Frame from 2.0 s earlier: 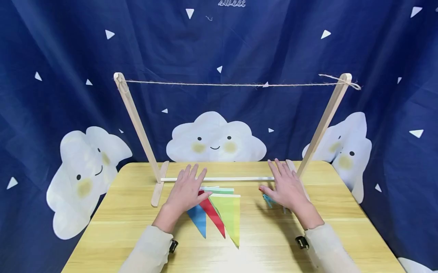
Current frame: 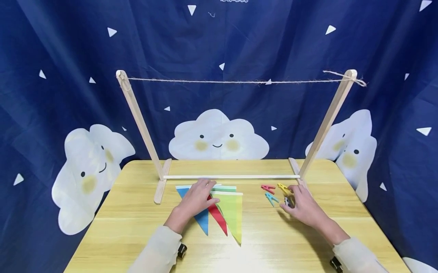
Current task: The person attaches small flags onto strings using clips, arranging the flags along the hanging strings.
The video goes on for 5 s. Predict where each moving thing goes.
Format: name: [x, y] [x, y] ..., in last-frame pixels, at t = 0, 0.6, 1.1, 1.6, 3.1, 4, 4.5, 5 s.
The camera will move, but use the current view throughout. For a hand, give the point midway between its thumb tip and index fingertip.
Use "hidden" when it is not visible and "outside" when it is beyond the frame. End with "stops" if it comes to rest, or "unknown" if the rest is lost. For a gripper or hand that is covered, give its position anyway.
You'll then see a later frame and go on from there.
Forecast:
left hand: [216, 192] [217, 193] [218, 194] [219, 194] [218, 198] [219, 200] [221, 197] [226, 194]
right hand: [284, 198] [285, 205] [287, 209] stops

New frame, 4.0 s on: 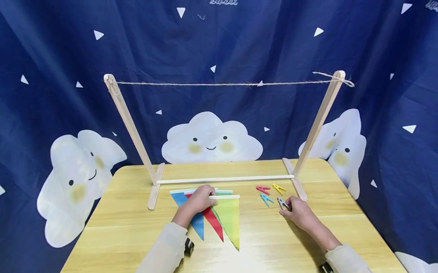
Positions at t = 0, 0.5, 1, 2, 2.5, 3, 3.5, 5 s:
yellow triangular flag: [229, 215] [228, 214] [230, 212] [235, 203] [236, 198] [239, 187] [241, 178] [245, 155]
gray clothespin: [283, 203] [282, 203] [283, 202] [283, 194] [284, 186] [284, 177] [286, 166] [296, 144]
left hand: [214, 203] [216, 200] [220, 197] [224, 190] [230, 185] [232, 175] [234, 166] [240, 143]
right hand: [283, 211] [283, 211] [283, 210] [284, 199] [286, 191] [286, 181] [289, 170] [301, 146]

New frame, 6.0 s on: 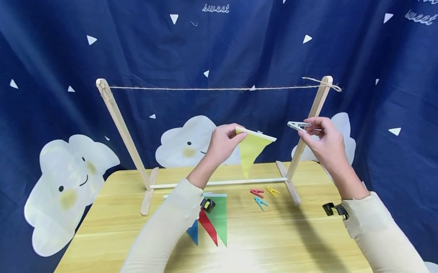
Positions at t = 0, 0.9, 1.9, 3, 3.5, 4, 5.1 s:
yellow triangular flag: [252, 148] [265, 138] [278, 128] [287, 121] [293, 116] [296, 112] [300, 109]
gray clothespin: [298, 126] [313, 106] [319, 86] [319, 78] [318, 76] [315, 77] [312, 81]
left hand: [246, 133] [258, 123] [270, 114] [278, 105] [282, 102] [284, 101] [286, 99]
right hand: [302, 127] [318, 106] [324, 84] [326, 72] [325, 71] [322, 71] [319, 74]

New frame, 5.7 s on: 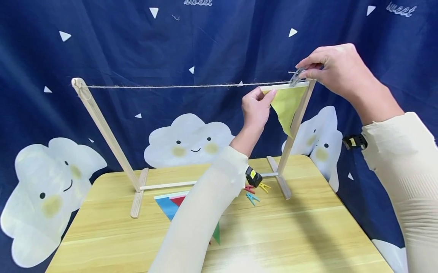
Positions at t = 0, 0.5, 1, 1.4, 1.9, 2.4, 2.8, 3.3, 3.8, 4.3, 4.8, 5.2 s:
left hand: [273, 94] [274, 89] [275, 87] [276, 86] [277, 86] [277, 88] [275, 89] [270, 90] [263, 94] [255, 100] [245, 110] [237, 121]
right hand: [301, 69] [297, 70] [296, 72] [296, 72] [297, 72] [297, 72] [296, 71] [300, 70] [306, 73] [304, 86] [298, 105] [298, 121]

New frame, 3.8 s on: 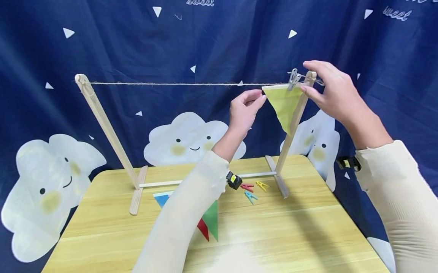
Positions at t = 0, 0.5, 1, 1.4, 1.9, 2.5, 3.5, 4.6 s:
left hand: [263, 93] [255, 99] [245, 109] [237, 120] [230, 134] [223, 148] [207, 173] [199, 193]
right hand: [304, 73] [302, 86] [296, 105] [296, 120] [285, 142] [272, 157] [261, 178] [255, 193]

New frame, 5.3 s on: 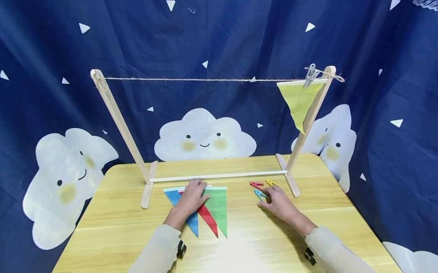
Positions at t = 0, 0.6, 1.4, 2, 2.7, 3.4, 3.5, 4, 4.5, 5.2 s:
light blue clothespin: [260, 195] [260, 195] [260, 195] [260, 195] [260, 195] [260, 195] [261, 195] [260, 196] [260, 195] [261, 186]
right hand: [260, 199] [261, 199] [261, 200] [261, 200] [260, 200] [262, 201] [262, 201] [262, 201] [261, 199] [262, 189]

